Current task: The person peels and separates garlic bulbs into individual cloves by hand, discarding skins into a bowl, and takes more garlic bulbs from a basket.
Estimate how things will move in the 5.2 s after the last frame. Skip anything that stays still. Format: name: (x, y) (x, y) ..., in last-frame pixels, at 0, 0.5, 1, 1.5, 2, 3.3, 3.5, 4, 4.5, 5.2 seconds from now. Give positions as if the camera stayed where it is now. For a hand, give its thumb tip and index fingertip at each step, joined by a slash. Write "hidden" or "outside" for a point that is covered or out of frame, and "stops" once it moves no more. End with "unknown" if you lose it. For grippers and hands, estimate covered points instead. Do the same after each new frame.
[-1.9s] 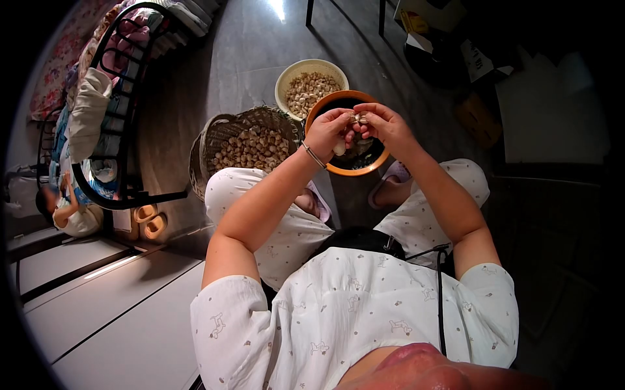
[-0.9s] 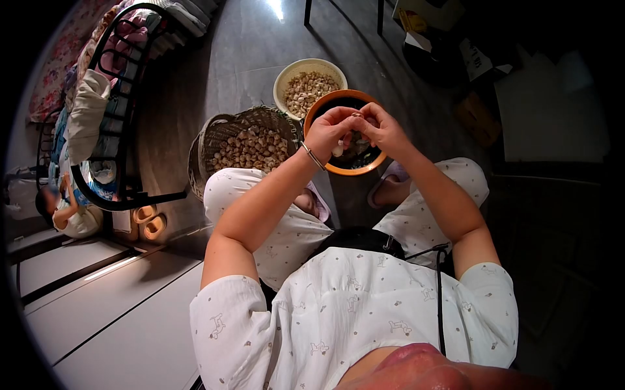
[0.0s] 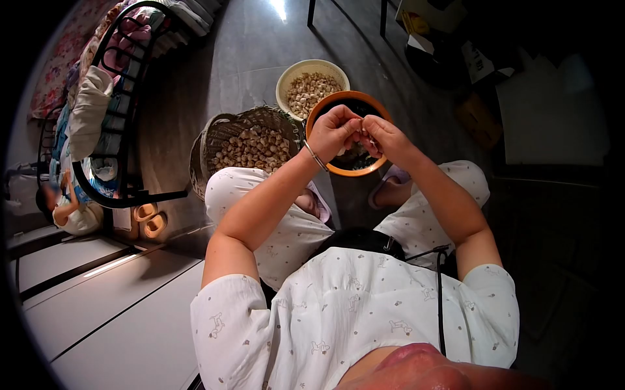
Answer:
partly split garlic bulb: (363, 126) (361, 127) (363, 116) (350, 114) (362, 117) (354, 117) stops
left hand: (359, 118)/(359, 119) (359, 116)/(361, 117) (350, 120)/(352, 118) (356, 111)/(358, 122) (365, 119)/(363, 131) (358, 114)/(360, 114) (357, 113)/(360, 113) (358, 114)/(359, 118) (358, 114)/(359, 118) (348, 113)/(359, 113)
right hand: (367, 117)/(365, 132) (363, 115)/(363, 132) (370, 110)/(359, 106) (364, 111)/(353, 105) (364, 114)/(361, 115) (361, 116)/(362, 118) (364, 115)/(364, 118) (363, 116)/(361, 115) stops

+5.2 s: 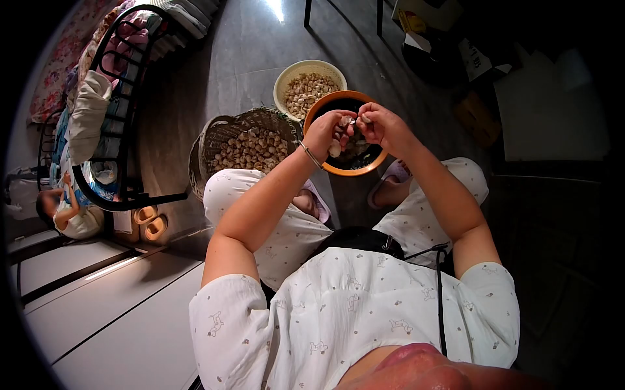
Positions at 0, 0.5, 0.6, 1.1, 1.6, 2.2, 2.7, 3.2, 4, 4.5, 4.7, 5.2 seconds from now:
left hand: (344, 113)/(355, 112) (355, 119)/(358, 115) (356, 120)/(359, 115) (357, 122)/(361, 118) (356, 121)/(359, 117) (351, 120)/(357, 118) (352, 116)/(352, 119) (351, 113)/(348, 121) (355, 121)/(353, 125) (356, 125)/(352, 127) (355, 123)/(351, 128) (352, 114)/(355, 129)
right hand: (366, 109)/(359, 112) (354, 117)/(353, 118) (355, 117)/(354, 120) (357, 119)/(354, 121) (356, 117)/(354, 122) (354, 125)/(353, 125) (357, 119)/(353, 116) (355, 123)/(351, 117) (355, 124)/(354, 118) (356, 128)/(354, 125) (356, 128)/(353, 124) (355, 126)/(351, 120)

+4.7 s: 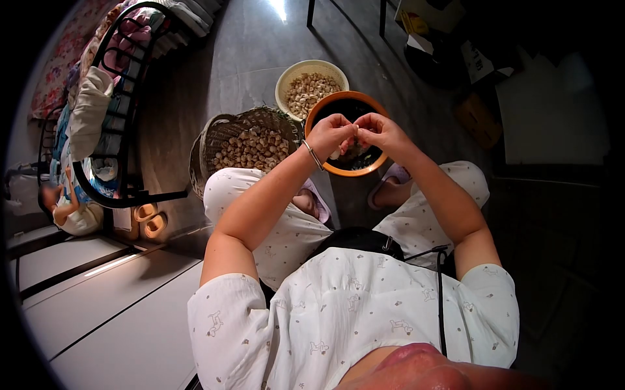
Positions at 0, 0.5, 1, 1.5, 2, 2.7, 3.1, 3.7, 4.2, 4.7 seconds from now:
partly split garlic bulb: (355, 128) (353, 127) (354, 127) (355, 123) (357, 128) (364, 125) (356, 133) (346, 139) (354, 128) hidden
small white garlic bulb: (334, 154) (336, 155) (336, 156) (337, 155) hidden hidden (340, 152) (331, 139) (312, 121) (300, 115)
left hand: (357, 124)/(353, 128) (354, 115)/(357, 130) (353, 112)/(357, 129) (351, 110)/(356, 129) (356, 116)/(356, 127) (367, 121)/(364, 129) (349, 103)/(364, 116) (333, 91)/(351, 97) (303, 78)/(320, 79) (290, 74)/(305, 74)
right hand: (358, 128)/(355, 125) (357, 126)/(353, 120) (359, 122)/(359, 125) (359, 120)/(354, 118) (359, 122)/(357, 123) (368, 109)/(354, 119) (358, 108)/(344, 122) (351, 115)/(338, 123) (349, 112)/(344, 116) (331, 61)/(328, 74)

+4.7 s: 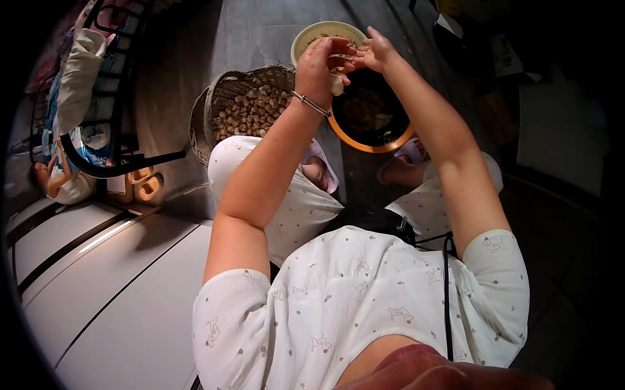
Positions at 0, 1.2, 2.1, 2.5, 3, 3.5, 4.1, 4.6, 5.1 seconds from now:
small white garlic bulb: (335, 85) (344, 84) (341, 80) (311, 70) (303, 70) (370, 98) (386, 83) (386, 81) (382, 85)
left hand: (329, 36)/(347, 39) (334, 41)/(353, 43) (333, 38)/(349, 41) (295, 29)/(314, 26) (281, 31)/(299, 26) (344, 56)/(370, 63) (385, 80)/(389, 74) (388, 85)/(386, 73) (385, 88)/(386, 74)
right hand: (364, 27)/(357, 39) (360, 157)/(355, 146) (361, 191)/(351, 179) (370, 186)/(348, 171) (349, 74)/(341, 53) (373, 108)/(370, 85) (393, 89)/(390, 70) (393, 85)/(390, 72) (390, 86)/(385, 76)

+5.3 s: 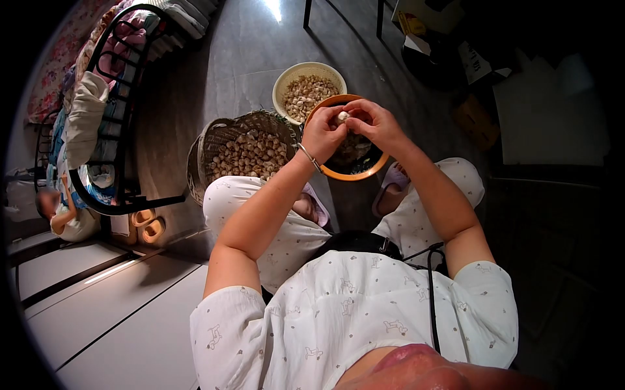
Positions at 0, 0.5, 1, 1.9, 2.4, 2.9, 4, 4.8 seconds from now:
left hand: (347, 121)/(345, 106) (350, 125)/(346, 109) (348, 126)/(344, 113) (348, 121)/(344, 110) (344, 112)/(341, 114) (351, 117)/(345, 116) (344, 108)/(342, 114) (340, 108)/(337, 116)
right hand: (348, 117)/(346, 109) (352, 119)/(351, 113) (352, 120)/(351, 114) (356, 108)/(350, 107) (351, 111)/(349, 105) (353, 114)/(350, 112) (359, 105)/(354, 107) (347, 120)/(351, 122)

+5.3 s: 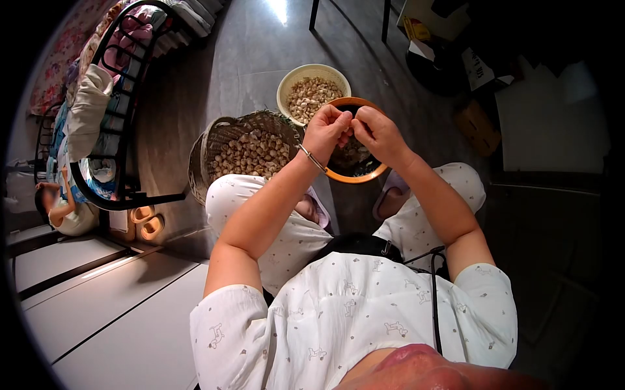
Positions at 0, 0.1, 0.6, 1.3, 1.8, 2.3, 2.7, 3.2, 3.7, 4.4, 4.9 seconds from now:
left hand: (350, 110)/(344, 116) (349, 110)/(345, 116) (352, 114)/(354, 117) (327, 98)/(342, 98) (346, 108)/(352, 114) (358, 119)/(354, 115) (361, 124)/(358, 118) (356, 124)/(355, 111) (351, 121)/(349, 108) (354, 126)/(346, 117) (351, 119)/(348, 110)
right hand: (356, 119)/(363, 123) (357, 118)/(364, 126) (368, 107)/(354, 116) (350, 122)/(343, 113) (360, 113)/(358, 106) (359, 112)/(358, 111) (364, 110)/(363, 113) (369, 104)/(367, 109) (366, 108)/(365, 110) (354, 119)/(351, 122) (362, 111)/(355, 113)

